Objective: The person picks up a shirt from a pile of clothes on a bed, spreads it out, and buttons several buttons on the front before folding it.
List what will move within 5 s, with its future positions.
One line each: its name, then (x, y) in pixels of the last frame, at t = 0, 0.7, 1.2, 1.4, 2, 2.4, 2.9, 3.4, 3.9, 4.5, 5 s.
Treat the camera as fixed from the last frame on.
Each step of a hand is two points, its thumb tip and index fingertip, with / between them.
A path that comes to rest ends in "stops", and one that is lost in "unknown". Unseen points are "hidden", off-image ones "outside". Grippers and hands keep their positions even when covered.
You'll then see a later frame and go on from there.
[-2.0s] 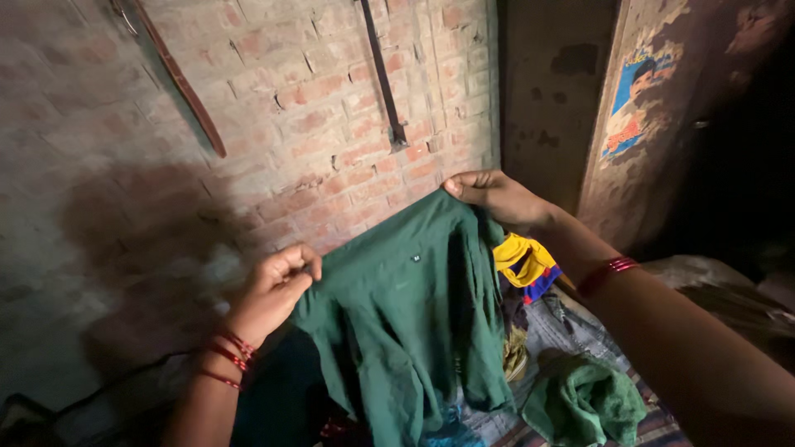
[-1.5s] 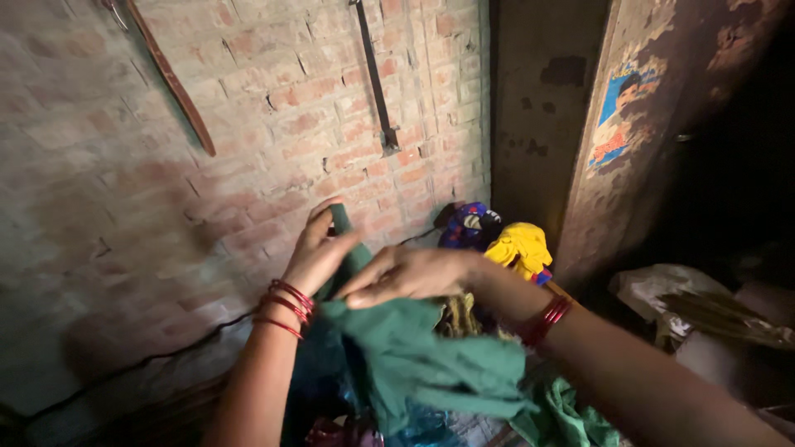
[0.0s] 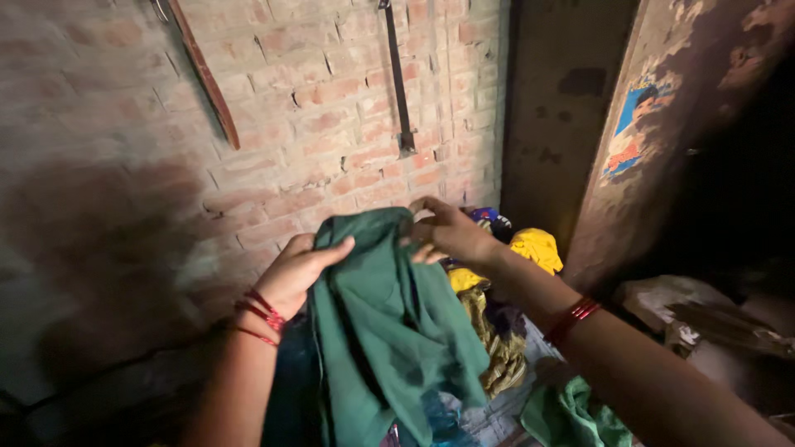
dark green button-up shirt: (388, 329) (391, 342) (385, 327) (383, 329) (402, 335) (420, 344) (412, 351) (372, 340) (383, 337) (407, 350) (403, 338)
left hand: (349, 244)/(359, 248) (395, 240)/(359, 248) (383, 269)/(387, 277) (365, 248)/(352, 268) (387, 254)/(376, 268) (412, 282)/(413, 281) (395, 274)/(384, 283) (306, 288)/(306, 306) (378, 262)/(376, 257) (357, 286)/(351, 278) (399, 287)/(392, 259)
right hand: (404, 227)/(411, 227) (361, 259)/(358, 256) (359, 266)/(356, 264) (354, 268)/(353, 266) (387, 259)/(381, 261) (410, 262)/(401, 266) (387, 272)/(381, 277) (387, 223)/(387, 216) (378, 306)/(394, 252) (413, 251)/(411, 247) (414, 257)/(406, 240)

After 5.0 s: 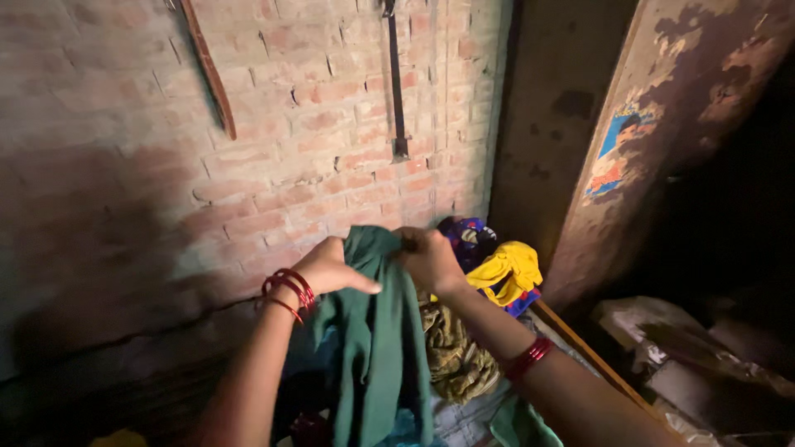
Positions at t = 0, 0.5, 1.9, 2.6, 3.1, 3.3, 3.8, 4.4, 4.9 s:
dark green button-up shirt: (379, 335) (399, 317) (396, 314) (410, 331) (359, 300) (334, 290) (320, 290) (381, 305) (401, 311)
left hand: (379, 284)/(375, 257) (360, 168)/(358, 181) (383, 248)/(366, 216) (420, 248)/(414, 238) (269, 243)/(261, 265) (241, 260)/(233, 279) (237, 241)/(254, 243) (346, 238)/(333, 227) (352, 303)/(346, 295)
right hand: (396, 256)/(389, 239) (371, 237)/(369, 230) (377, 226)/(365, 223) (392, 251)/(381, 251) (390, 212)/(381, 215) (434, 180)/(427, 183) (439, 201)/(455, 170) (368, 202)/(367, 201) (397, 169)/(403, 172)

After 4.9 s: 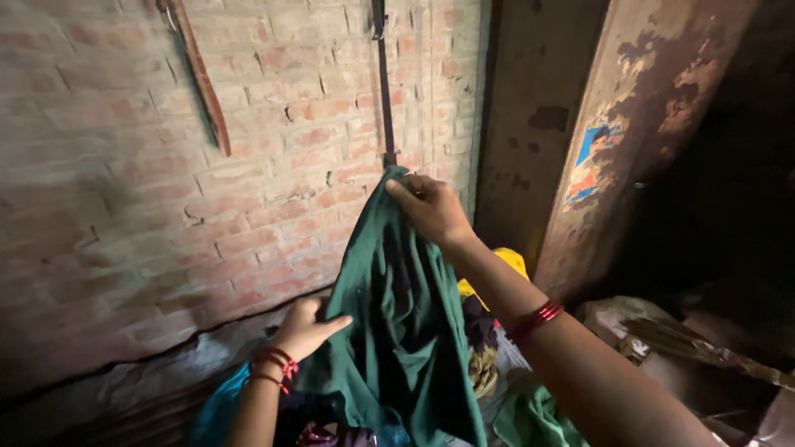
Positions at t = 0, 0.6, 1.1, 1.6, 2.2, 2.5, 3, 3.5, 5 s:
dark green button-up shirt: (397, 323) (387, 319) (369, 337) (363, 333) (380, 339) (385, 339) (385, 342) (410, 340) (392, 339)
left hand: (348, 319)/(341, 311) (286, 295)/(288, 297) (234, 289)/(237, 278) (257, 274)/(241, 267) (309, 270)/(321, 266) (335, 264)/(333, 245) (327, 251)/(339, 239) (351, 241)/(342, 235) (365, 260)/(352, 272)
right hand: (389, 184)/(394, 186) (463, 176)/(456, 182) (473, 217)/(456, 205) (454, 223)/(459, 212) (417, 233)/(412, 234) (386, 247)/(380, 224) (369, 232)/(370, 225) (382, 253)/(375, 238) (405, 265)/(380, 255)

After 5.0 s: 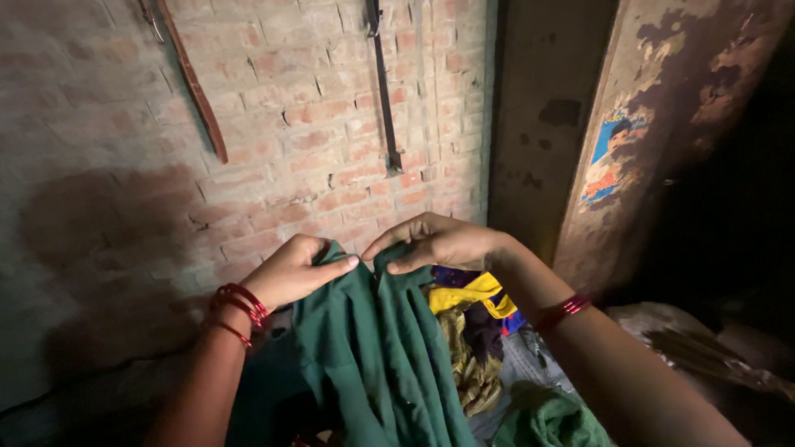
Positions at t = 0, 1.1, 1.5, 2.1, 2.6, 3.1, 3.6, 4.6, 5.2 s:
dark green button-up shirt: (379, 348) (384, 355) (373, 350) (398, 361) (375, 364) (371, 363) (379, 369) (399, 364) (384, 367)
left hand: (354, 265)/(342, 277) (366, 267)/(361, 270) (360, 270)/(353, 275) (366, 241)/(376, 244) (342, 213)/(346, 233) (330, 239)/(307, 255) (337, 250)/(320, 271) (389, 319)/(377, 307) (379, 294)/(364, 280)
right hand: (391, 272)/(368, 260) (404, 254)/(383, 247) (392, 238)/(386, 236) (374, 298)/(375, 287) (369, 317)/(370, 298) (381, 310)/(372, 289) (376, 303)/(374, 290) (371, 252)/(367, 261) (399, 274)/(393, 263)

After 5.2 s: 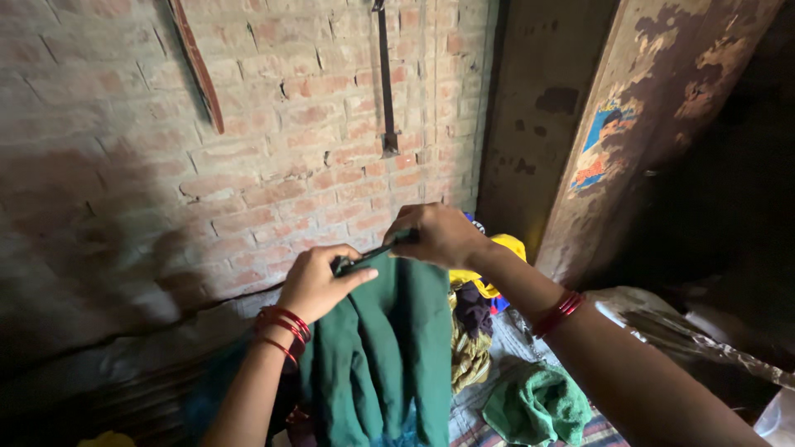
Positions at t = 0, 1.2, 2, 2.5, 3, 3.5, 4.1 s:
dark green button-up shirt: (379, 348) (392, 297) (397, 326) (459, 335) (442, 348) (435, 370) (433, 385)
left hand: (374, 276)/(359, 262) (351, 255)/(346, 235) (345, 280)/(338, 272) (392, 339)/(391, 336) (391, 298)/(387, 292) (399, 326)/(385, 312) (396, 308)/(381, 295)
right hand: (395, 257)/(389, 246) (431, 248)/(425, 211) (466, 264)/(438, 250) (526, 320)/(513, 321) (472, 275)/(468, 263) (462, 352)/(456, 342) (469, 316)/(474, 306)

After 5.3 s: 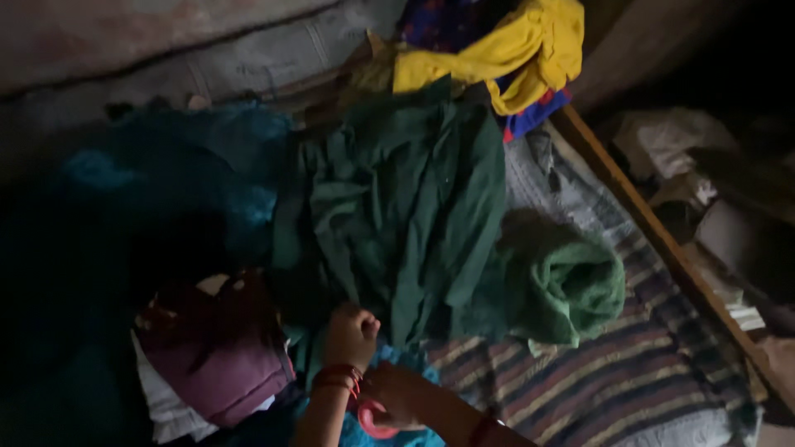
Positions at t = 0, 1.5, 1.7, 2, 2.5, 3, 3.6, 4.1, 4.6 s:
dark green button-up shirt: (397, 217) (383, 227) (385, 228) (387, 252) (375, 259) (379, 301) (385, 298) (389, 297) (417, 272)
small round red container: (376, 420) (311, 446) stops
left hand: (378, 320)/(371, 320) (355, 330)/(353, 330) (358, 342)/(358, 343) (377, 399)/(371, 397) (359, 370)/(370, 346) (391, 417)/(382, 419) (360, 255)/(348, 241) (349, 255)/(326, 247) (317, 189)/(310, 194)
right hand: (373, 423)/(361, 402) (443, 338)/(431, 314) (444, 341)/(438, 333) (434, 388)/(448, 394) (455, 334)/(452, 309) (467, 317)/(477, 320) (432, 260)/(436, 238) (423, 249)/(433, 229) (517, 138)/(498, 142)

